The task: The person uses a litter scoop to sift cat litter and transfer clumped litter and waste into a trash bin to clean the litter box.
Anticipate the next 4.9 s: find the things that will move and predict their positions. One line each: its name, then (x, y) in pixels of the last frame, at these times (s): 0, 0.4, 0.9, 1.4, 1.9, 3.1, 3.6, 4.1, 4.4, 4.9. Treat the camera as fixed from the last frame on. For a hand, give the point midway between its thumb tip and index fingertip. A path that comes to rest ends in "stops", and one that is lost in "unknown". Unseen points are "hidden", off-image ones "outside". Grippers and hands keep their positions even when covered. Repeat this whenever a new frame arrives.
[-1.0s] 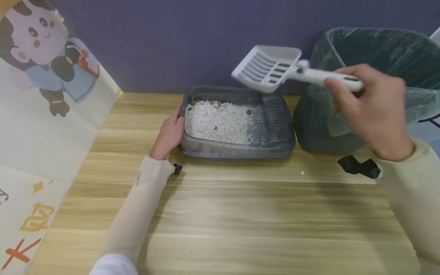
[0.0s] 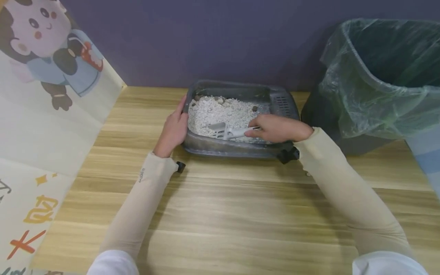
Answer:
white slotted litter scoop: (228, 132) (226, 132) (223, 131) (225, 106) (230, 91) (238, 86) (230, 103) (232, 104) (233, 101) (230, 108)
right hand: (250, 137) (249, 139) (245, 138) (251, 123) (257, 115) (263, 108) (257, 116) (258, 114) (259, 113) (256, 117)

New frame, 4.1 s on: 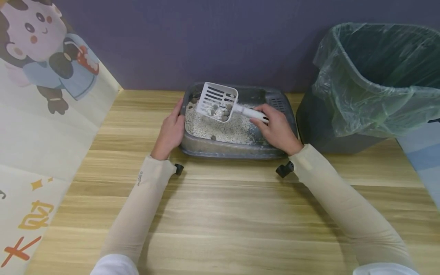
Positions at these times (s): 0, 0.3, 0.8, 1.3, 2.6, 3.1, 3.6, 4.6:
white slotted litter scoop: (228, 105) (230, 103) (227, 110) (229, 102) hidden hidden (312, 63) (246, 109)

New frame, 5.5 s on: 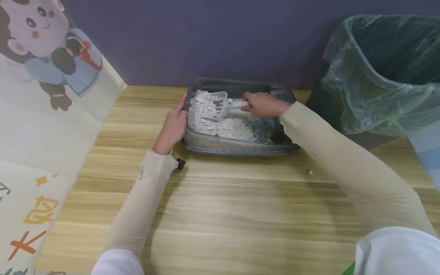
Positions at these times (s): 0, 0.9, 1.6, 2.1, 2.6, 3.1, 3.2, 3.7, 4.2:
white slotted litter scoop: (221, 105) (238, 102) (242, 91) (241, 95) (244, 101) (243, 102) (242, 105) (243, 103) (242, 101)
right hand: (244, 104) (267, 114) (272, 110) (270, 111) stops

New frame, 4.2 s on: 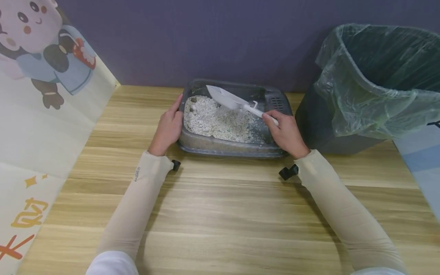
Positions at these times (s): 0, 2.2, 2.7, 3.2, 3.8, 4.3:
white slotted litter scoop: (238, 102) hidden hidden (290, 81) (262, 100) hidden

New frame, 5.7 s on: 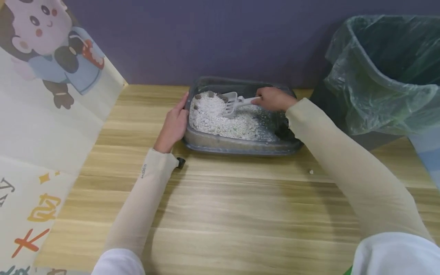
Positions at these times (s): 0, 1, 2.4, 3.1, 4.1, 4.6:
right hand: (256, 99) (262, 104) (268, 116) (271, 112) (268, 116) (270, 113)

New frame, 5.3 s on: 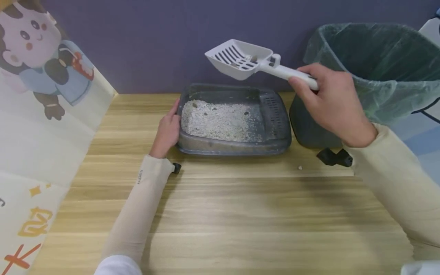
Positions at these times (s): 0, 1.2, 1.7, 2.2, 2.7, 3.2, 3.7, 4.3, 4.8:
white slotted litter scoop: (253, 62) hidden hidden hidden (248, 123) (221, 132) (217, 130) (220, 108) (223, 96)

